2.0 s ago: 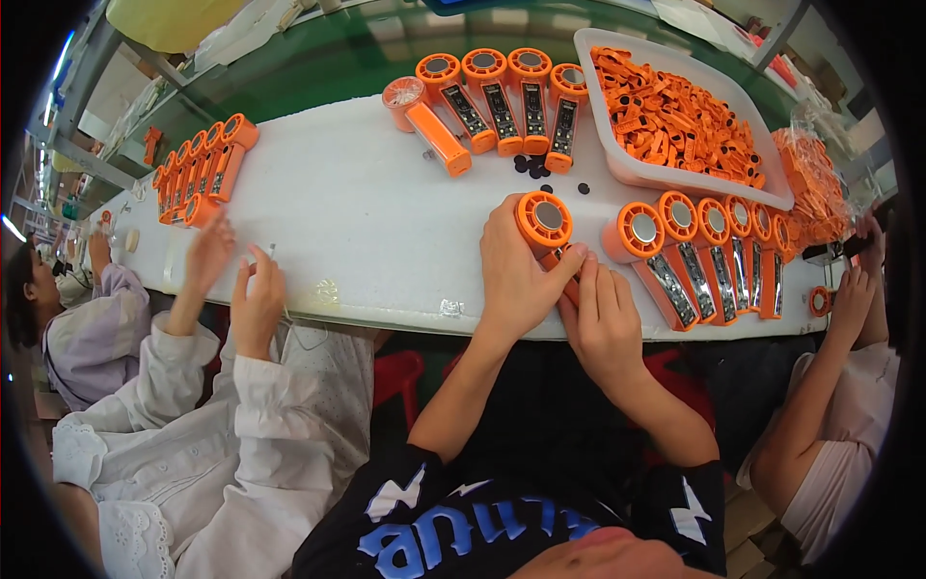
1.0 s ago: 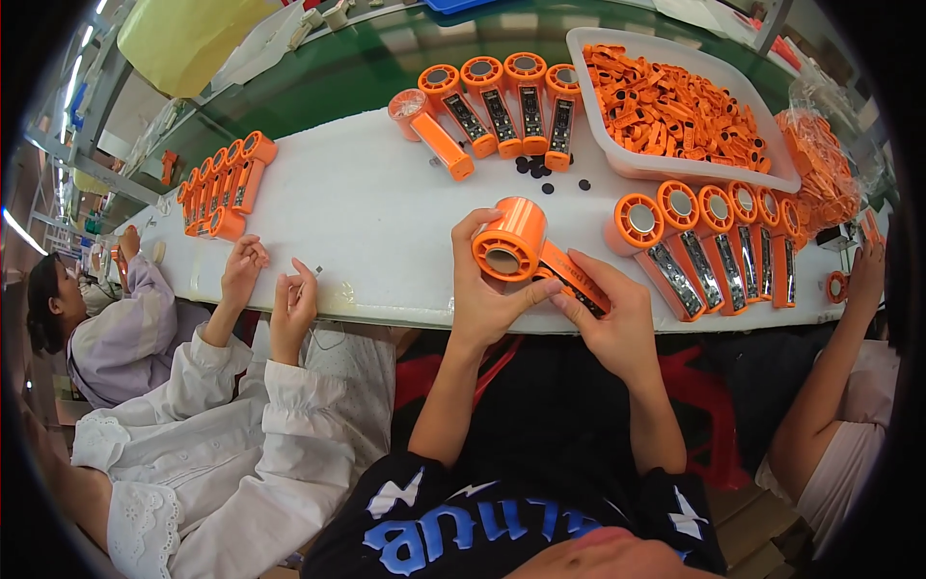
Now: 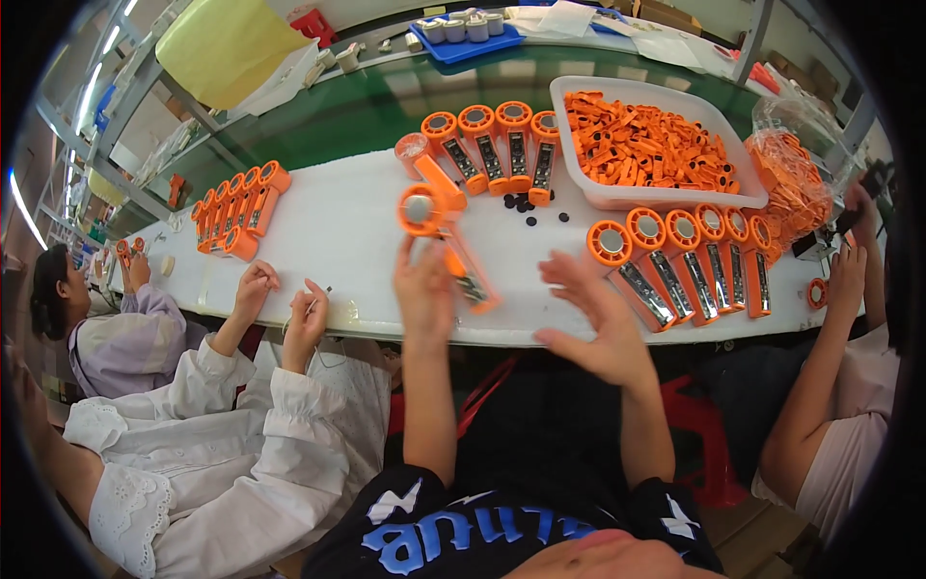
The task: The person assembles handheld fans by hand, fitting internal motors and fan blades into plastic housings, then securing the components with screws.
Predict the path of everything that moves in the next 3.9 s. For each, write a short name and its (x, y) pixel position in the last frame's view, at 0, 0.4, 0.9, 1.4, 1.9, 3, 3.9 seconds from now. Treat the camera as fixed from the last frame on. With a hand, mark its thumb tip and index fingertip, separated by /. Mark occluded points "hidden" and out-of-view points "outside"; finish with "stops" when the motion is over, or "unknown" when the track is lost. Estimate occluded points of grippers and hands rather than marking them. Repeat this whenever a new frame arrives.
orange handheld fan: (441, 243) (356, 229) (263, 255) stops
orange handheld fan: (627, 271) (627, 271) (603, 269) (545, 281) stops
small orange cover with black button: hidden hidden hidden (590, 294) (563, 294) (558, 295) (555, 295)
left hand: (441, 247)/(415, 220) (391, 228)/(346, 215) (598, 285)/(578, 223) (541, 279)/(519, 223) (541, 280)/(521, 228) (543, 279)/(522, 228) (566, 290)/(521, 233)
right hand: (542, 332)/(557, 254) (632, 151)/(627, 132) (629, 159)/(629, 144) (587, 299)/(587, 284) (567, 308)/(568, 288) (567, 320)/(576, 303) (559, 327)/(571, 305)

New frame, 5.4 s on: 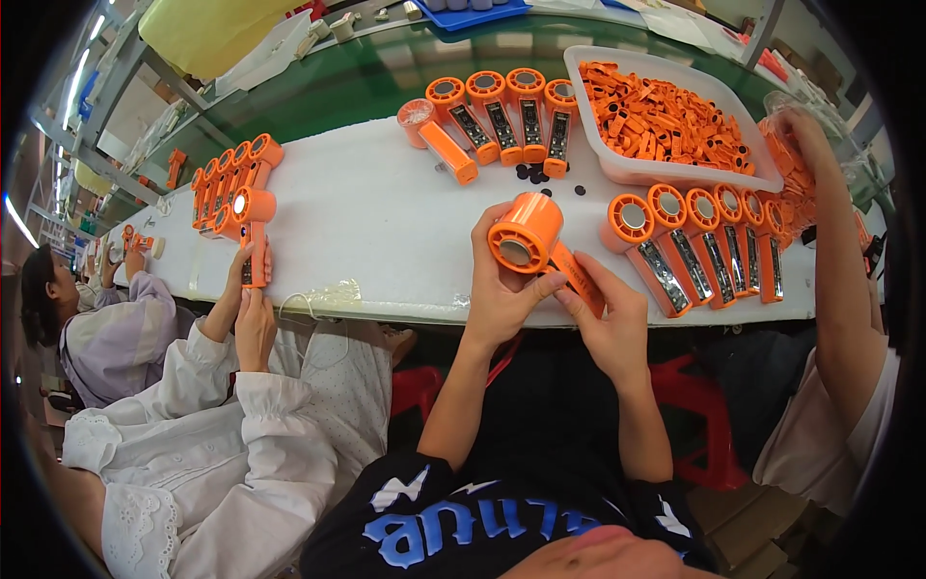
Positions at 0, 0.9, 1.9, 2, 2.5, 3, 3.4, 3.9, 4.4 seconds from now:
orange handheld fan: (546, 252) (536, 247) (527, 319) (518, 316) (516, 314) (512, 302) (510, 284) (553, 247) (545, 302)
left hand: (566, 278)/(508, 202) (566, 260)/(505, 197) (528, 355)/(559, 317) (532, 349)/(552, 310) (535, 337)/(533, 292) (530, 315)/(526, 281) (535, 303)/(535, 273) (567, 251)/(560, 248) (518, 313)/(510, 227)
right hand: (560, 292)/(579, 256) (549, 286)/(570, 251) (521, 402)/(530, 353) (519, 396)/(540, 345) (533, 379)/(564, 353) (530, 367)/(557, 340) (517, 359)/(541, 332) (551, 311)/(564, 294) (549, 372)/(564, 346)

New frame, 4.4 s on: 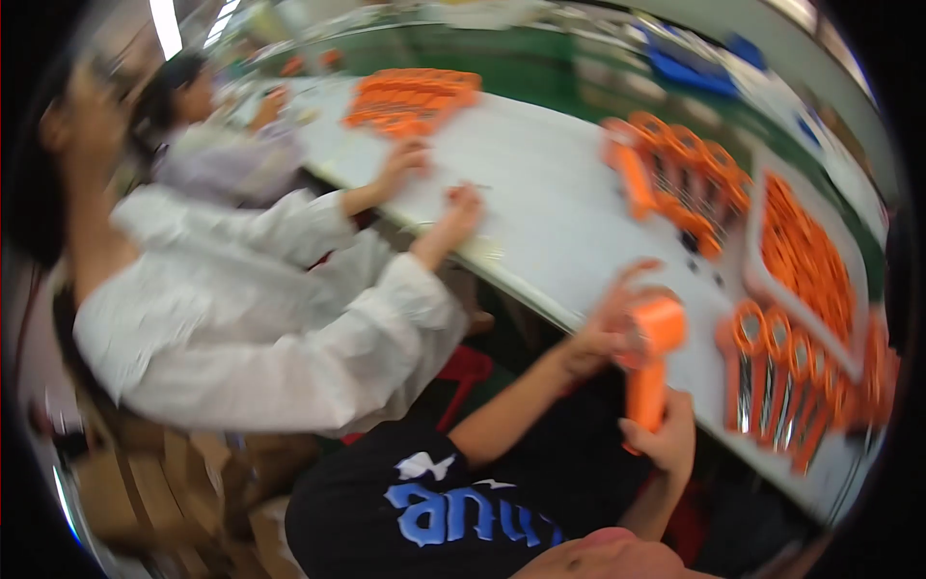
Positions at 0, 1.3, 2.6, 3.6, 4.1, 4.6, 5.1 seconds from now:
orange handheld fan: (650, 359) (610, 428) (665, 365) (688, 313) (704, 316) (715, 316) (555, 120)
small orange cover with black button: hidden hidden hidden hidden (703, 330) (710, 330) (556, 135)
left hand: (636, 353)/(659, 279) (627, 456)/(640, 431) (657, 381)/(662, 297) (686, 323)/(684, 283) (676, 333)/(674, 283) (671, 344)/(671, 272) (566, 160)/(548, 143)
right hand: (617, 420)/(638, 407) (646, 413)/(638, 396) (676, 421)/(657, 403) (685, 343)/(695, 299) (678, 339)/(679, 310) (693, 343)/(687, 303) (701, 354)/(697, 307)

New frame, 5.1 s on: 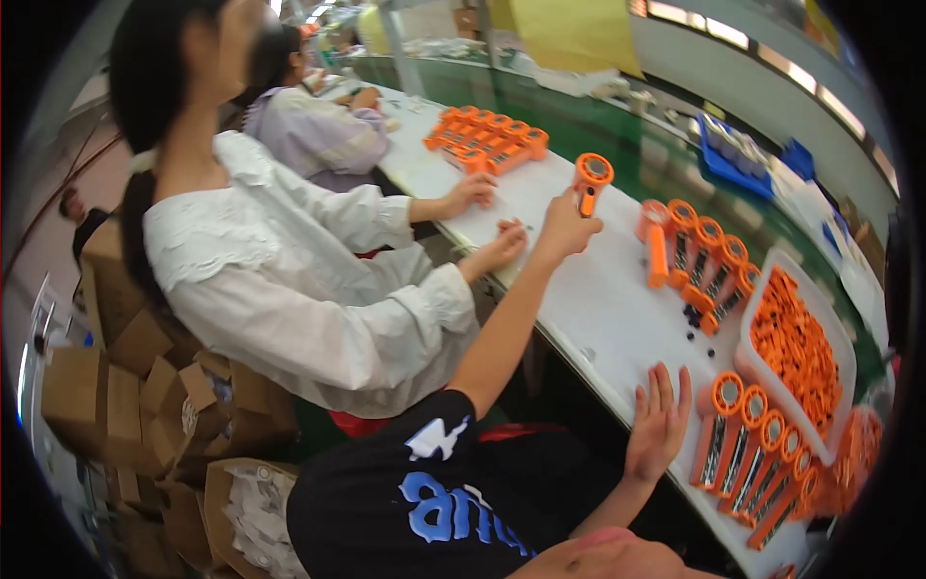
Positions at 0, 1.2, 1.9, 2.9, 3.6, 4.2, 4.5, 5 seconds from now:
orange handheld fan: (590, 185) (513, 181) stops
orange handheld fan: (718, 426) (696, 395) (678, 387) (643, 361) (642, 364) (652, 364) stops
small orange cover with black button: (589, 197) (505, 180) stops
small orange cover with black button: hidden hidden hidden (663, 394) (644, 378) (657, 380) stops
left hand: (594, 222)/(583, 205) (665, 377)/(686, 337) (659, 380)/(671, 340) (631, 347)/(653, 316) (630, 348)/(655, 316) (640, 349)/(663, 321) (644, 354)/(663, 324) (646, 353)/(664, 323)
right hand: (674, 404)/(680, 367) (555, 429)/(557, 402) (772, 323)/(776, 312) (651, 407)/(669, 392) (635, 387)/(653, 378) (623, 401)/(669, 378) (624, 405)/(667, 387) (632, 392)/(673, 370)

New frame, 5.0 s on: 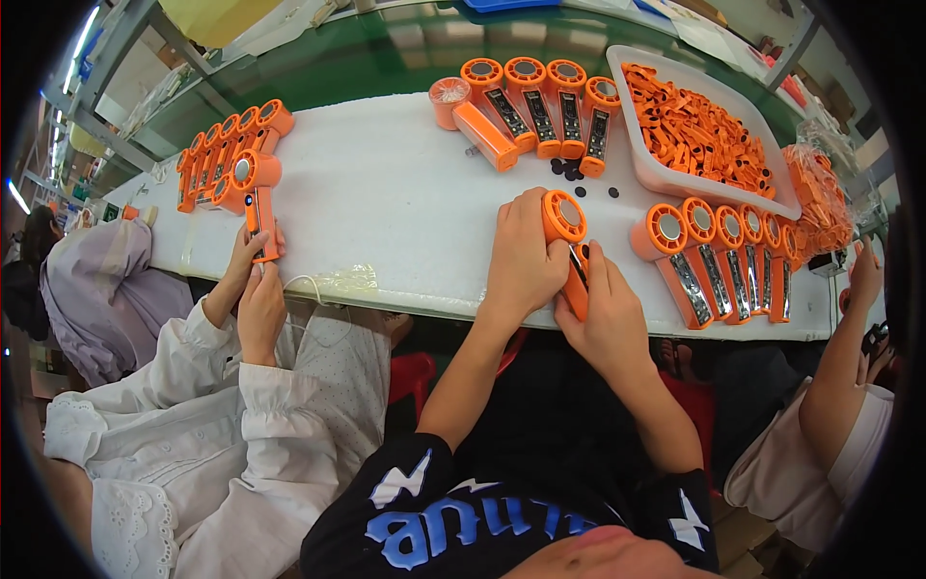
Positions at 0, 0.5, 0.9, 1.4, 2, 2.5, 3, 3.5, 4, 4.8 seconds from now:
orange handheld fan: (572, 248) (565, 247) (551, 235) (554, 237) (543, 228) (564, 225) (541, 217) (548, 232) (535, 241) (501, 248)
small orange cover with black button: (584, 258) (577, 256) (569, 254) (571, 266) (565, 252) (593, 263) hidden hidden hidden hidden
left hand: (550, 242)/(547, 199) (549, 246)/(541, 197) (541, 239)/(528, 175) (557, 252)/(529, 180) (567, 261)/(520, 187) (586, 251)/(519, 175) (561, 229)/(498, 178) (589, 246)/(582, 217) (563, 243)/(543, 220) (527, 262)/(533, 241)
right hand: (566, 291)/(595, 243) (562, 288)/(583, 243) (567, 275)/(581, 241) (563, 286)/(585, 242) (553, 278)/(576, 242) (573, 264)/(594, 224) (544, 265)/(572, 217) (550, 290)/(569, 237) (548, 296)/(557, 264) (526, 293)/(549, 261)

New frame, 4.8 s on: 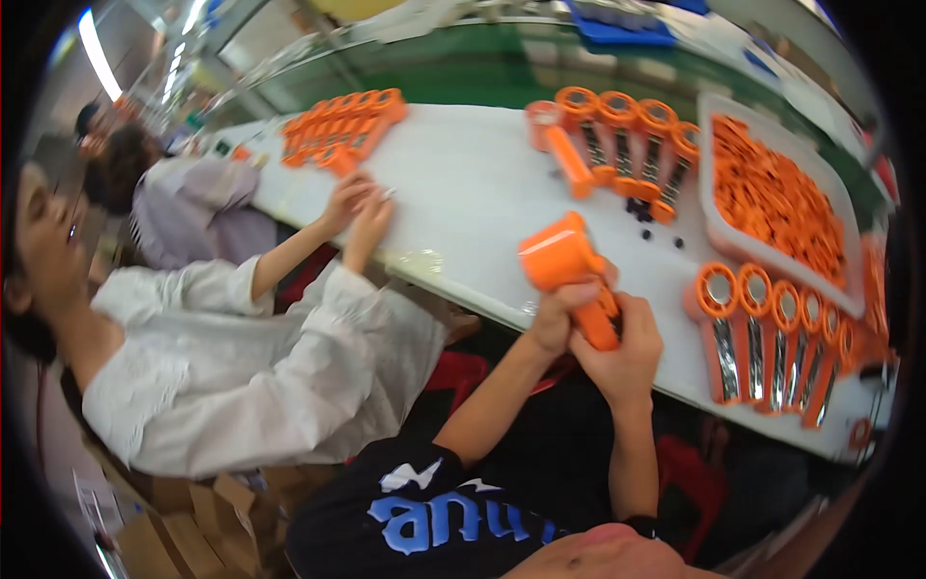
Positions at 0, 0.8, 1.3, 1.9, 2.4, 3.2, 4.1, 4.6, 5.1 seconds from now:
orange handheld fan: (574, 275) (594, 286) (595, 287) (598, 282) (582, 276) (361, 155) stops
orange handheld fan: (721, 324) (721, 324) (721, 324) (721, 324) (721, 324) (721, 324) (637, 301) (634, 297) (630, 294)
small orange cover with black button: hidden hidden hidden hidden hidden hidden (693, 344) (653, 321) (643, 314)
left hand: (589, 291)/(602, 275) (613, 298)/(619, 282) (617, 307)/(620, 287) (621, 299)/(621, 276) (597, 278)/(609, 255) (624, 238)/(591, 193) (632, 285)/(624, 237) (633, 296)/(623, 242) (632, 299)/(622, 241)
right hand: (582, 322)/(611, 298) (587, 335)/(617, 330) (587, 337)/(618, 338) (587, 335)/(618, 333) (585, 341)/(617, 317) (770, 194)/(774, 178) (683, 335)/(701, 327) (644, 335)/(659, 322) (647, 332)/(655, 316)

